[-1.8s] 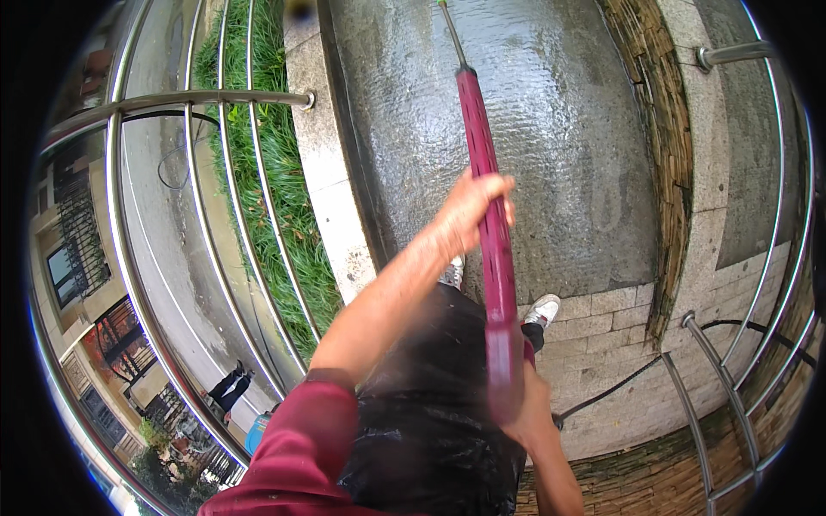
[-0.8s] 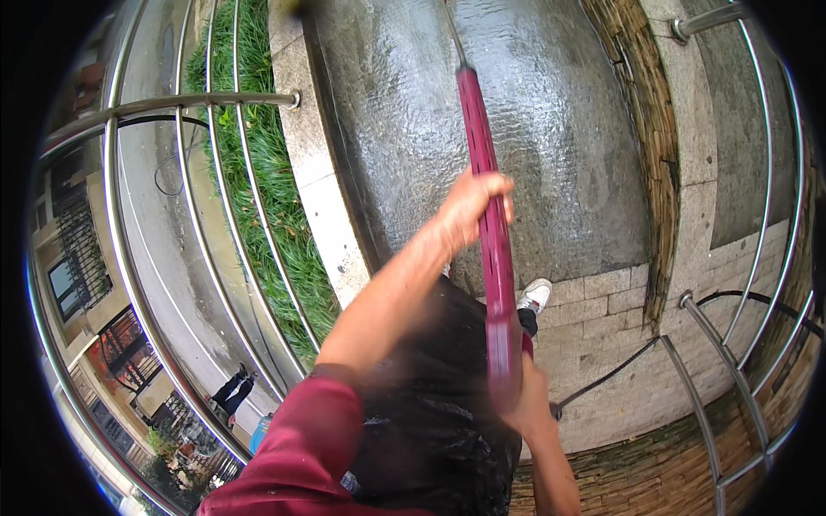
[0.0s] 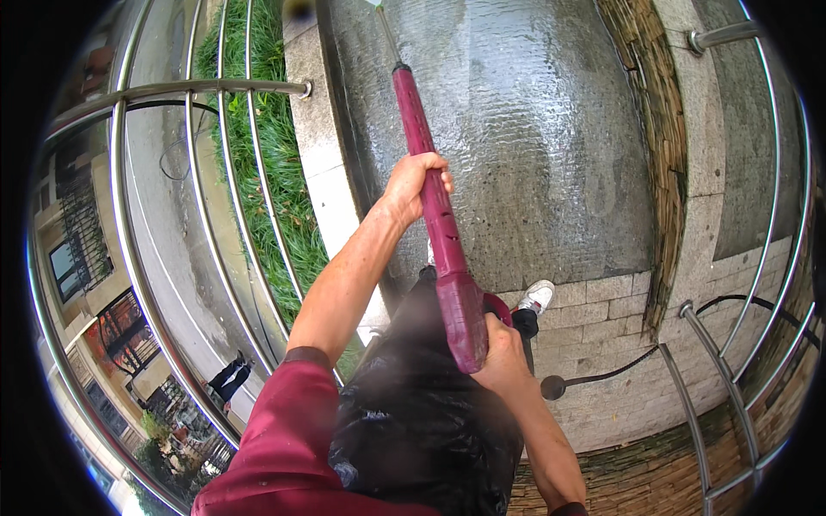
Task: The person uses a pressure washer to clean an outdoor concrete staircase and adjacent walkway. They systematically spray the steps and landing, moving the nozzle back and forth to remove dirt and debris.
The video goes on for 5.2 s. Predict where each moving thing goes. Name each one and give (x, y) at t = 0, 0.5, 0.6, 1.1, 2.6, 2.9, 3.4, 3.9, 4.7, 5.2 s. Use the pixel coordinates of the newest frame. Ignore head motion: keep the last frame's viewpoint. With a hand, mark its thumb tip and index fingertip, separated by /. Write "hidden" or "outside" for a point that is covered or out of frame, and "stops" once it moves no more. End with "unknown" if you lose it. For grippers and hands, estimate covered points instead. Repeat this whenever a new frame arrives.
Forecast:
maroon pressure washer spray gun: (440, 222) (483, 362) (488, 376) (447, 328) (513, 446) (529, 426) (543, 405) (530, 421) (609, 405) (626, 329)
left hand: (447, 169)/(442, 162) (501, 359)/(489, 347) (504, 371)/(495, 363) (440, 262)/(440, 270) (504, 394)/(506, 395) (531, 372)/(529, 380) (563, 356)/(558, 361) (552, 398)/(547, 400) (621, 385)/(615, 386) (637, 273)/(626, 284)
right hand: (461, 345)/(478, 337) (530, 486)/(542, 475) (540, 496)/(552, 485) (493, 436)/(506, 423) (557, 512)/(559, 500) (557, 507)/(561, 494) (534, 507)/(544, 494) outside outside/(585, 511) (591, 473)/(601, 458)

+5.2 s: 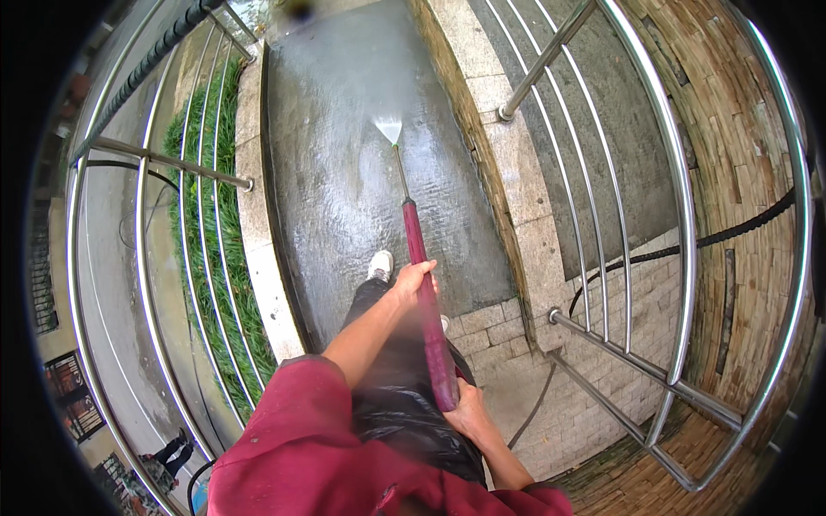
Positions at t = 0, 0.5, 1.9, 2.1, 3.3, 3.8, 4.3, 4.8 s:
maroon pressure washer spray gun: (426, 290) (441, 326) (453, 244) (469, 287) (434, 150) (413, 141) (443, 232) (400, 182)
left hand: (435, 264)/(431, 272) (456, 316)/(454, 319) (468, 223)/(465, 232) (480, 256)/(478, 264) (450, 162)/(447, 167) (428, 139)/(425, 144) (461, 247)/(455, 246) (418, 199)/(414, 198)
right hand: (442, 399)/(451, 391) (451, 452)/(465, 431) (447, 367)/(457, 353) (470, 402)/(482, 387) (438, 222)/(441, 223) (416, 197)/(419, 199) (453, 324)/(456, 317) (416, 271)/(420, 264)

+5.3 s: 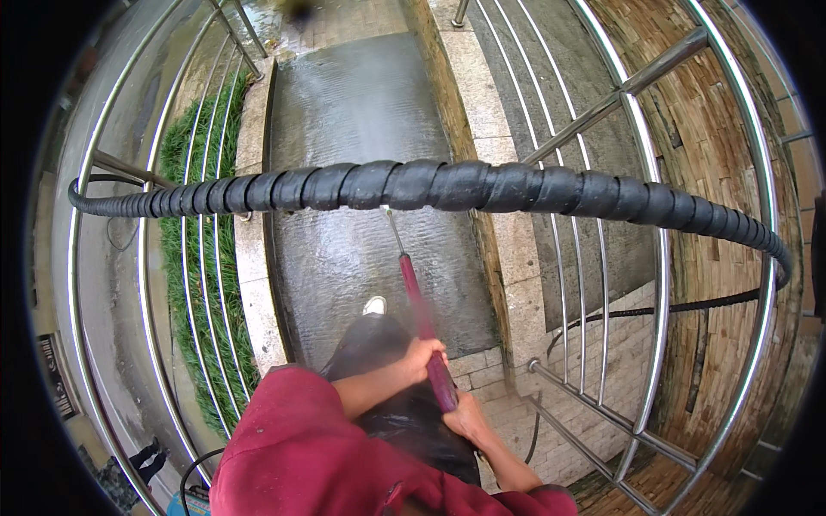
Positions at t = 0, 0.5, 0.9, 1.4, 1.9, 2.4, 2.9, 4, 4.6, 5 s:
maroon pressure washer spray gun: (425, 325) (411, 292) (385, 317) (411, 296) (419, 311) (406, 278) (429, 271) (376, 288) (388, 345) (334, 367)
black pressure washer hose: (426, 184) (426, 184) (426, 184) (426, 184) (426, 184) (426, 184) (426, 184) (519, 492) outside hidden
left hand: (444, 345)/(441, 344) (430, 315)/(425, 312) (405, 328)/(404, 331) (403, 325)/(424, 334) (431, 375)/(438, 371) (409, 343)/(419, 337) (417, 326)/(429, 324) (386, 271)/(382, 275) (384, 329)/(383, 329) (319, 370)/(327, 362)
right hand: (449, 410)/(450, 400) (429, 386)/(432, 374) (419, 392)/(421, 385) (415, 370)/(418, 362) (410, 374)/(414, 371) (389, 340)/(398, 337) (410, 352)/(434, 334) (563, 505)/(554, 510) unknown

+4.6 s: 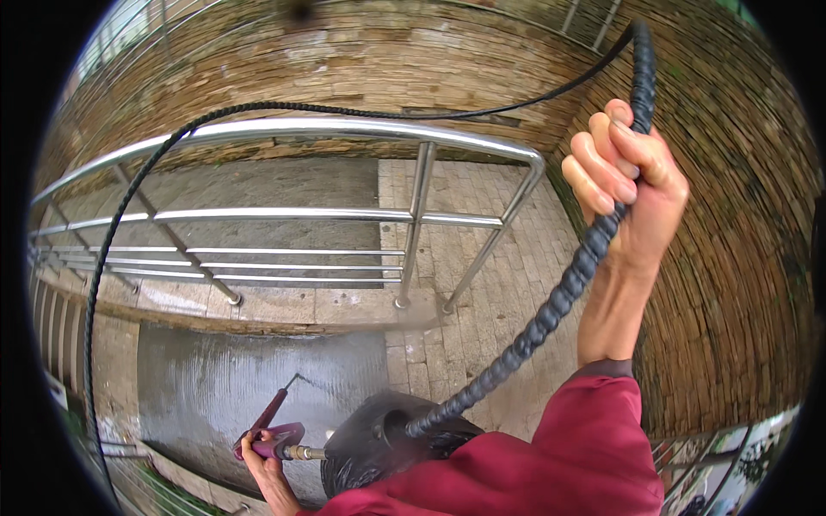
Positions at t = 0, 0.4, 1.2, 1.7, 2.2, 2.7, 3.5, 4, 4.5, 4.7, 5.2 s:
maroon pressure washer spray gun: (265, 432) (289, 476) (426, 490) (524, 491) (574, 455) (616, 441) (656, 440) (668, 396) (687, 336) (671, 319) (632, 314)
black pressure washer hose: (594, 245) hidden (774, 393) (805, 309) hidden hidden (640, 288) (600, 307) (715, 373) (715, 373) (644, 363)
left hand: (247, 429)/(251, 430) (287, 486)/(287, 479) (432, 503)/(427, 498) (534, 505)/(527, 499) (598, 467)/(592, 463) (637, 452)/(637, 447) (659, 434)/(654, 437) (666, 377)/(662, 385) (687, 309)/(676, 329) (678, 300)/(666, 316) (664, 302)/(658, 300)
right hand: (629, 127)/(626, 120) (771, 424)/(788, 346) (792, 331)/(792, 292) unknown

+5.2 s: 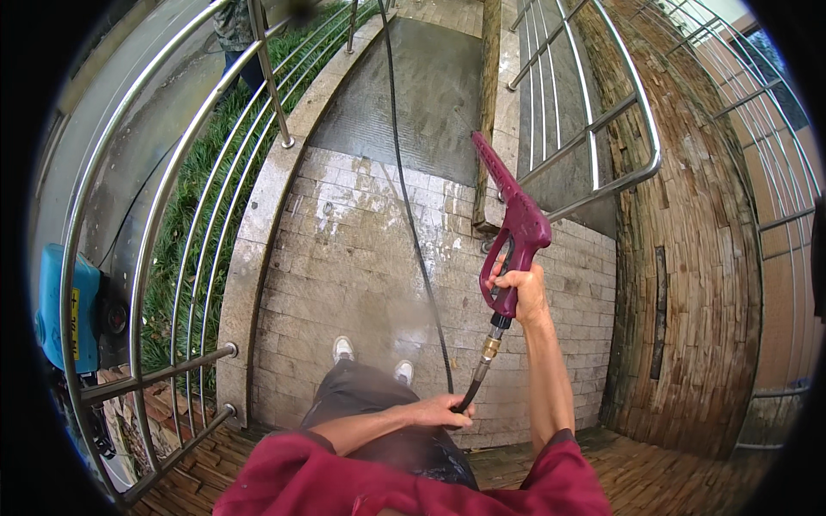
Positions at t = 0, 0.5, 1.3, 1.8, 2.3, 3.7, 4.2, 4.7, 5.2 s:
maroon pressure washer spray gun: (519, 213) (466, 211) (444, 187) (460, 164) (430, 115) (467, 70) (458, 45) (467, 37) (459, 34)
black pressure washer hose: (419, 258) (292, 232) (325, 40) stops
left hand: (467, 420)/(471, 416) (353, 353)/(363, 322) (410, 259)/(415, 223) (436, 216)/(431, 185) (404, 98)/(400, 114) (473, 73)/(470, 76) (465, 48)/(464, 50) (470, 39)/(467, 41) (461, 34)/(458, 36)
right hand: (501, 279)/(497, 260) (421, 253)/(428, 246) (404, 225)/(405, 227) (424, 190)/(424, 193) (392, 133)/(396, 137) (448, 69)/(450, 73) (440, 41)/(443, 44) (456, 35)/(458, 38) (454, 33)/(455, 36)

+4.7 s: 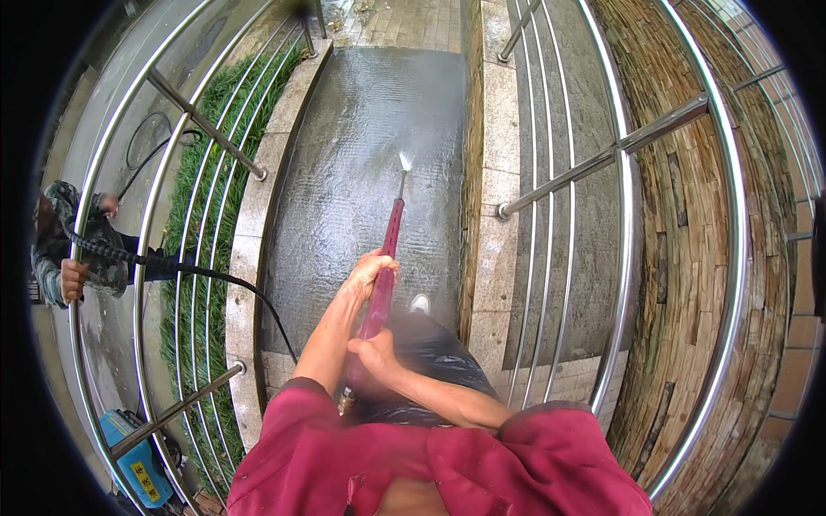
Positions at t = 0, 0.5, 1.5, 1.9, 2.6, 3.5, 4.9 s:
maroon pressure washer spray gun: (383, 284) (369, 259) (316, 206) (282, 226) (286, 203) (293, 132) (294, 61)
left hand: (396, 264)/(393, 254) (378, 238)/(378, 229) (325, 190)/(327, 185) (292, 219)/(292, 215) (298, 197)/(299, 194) (300, 132)/(300, 130) (302, 57)/(303, 56)
right hand: (350, 343)/(358, 337) (347, 319)/(354, 309) (293, 271)/(303, 262) (268, 299)/(276, 287) (261, 267)/(269, 256) (281, 176)/(287, 171) (271, 89)/(279, 86)

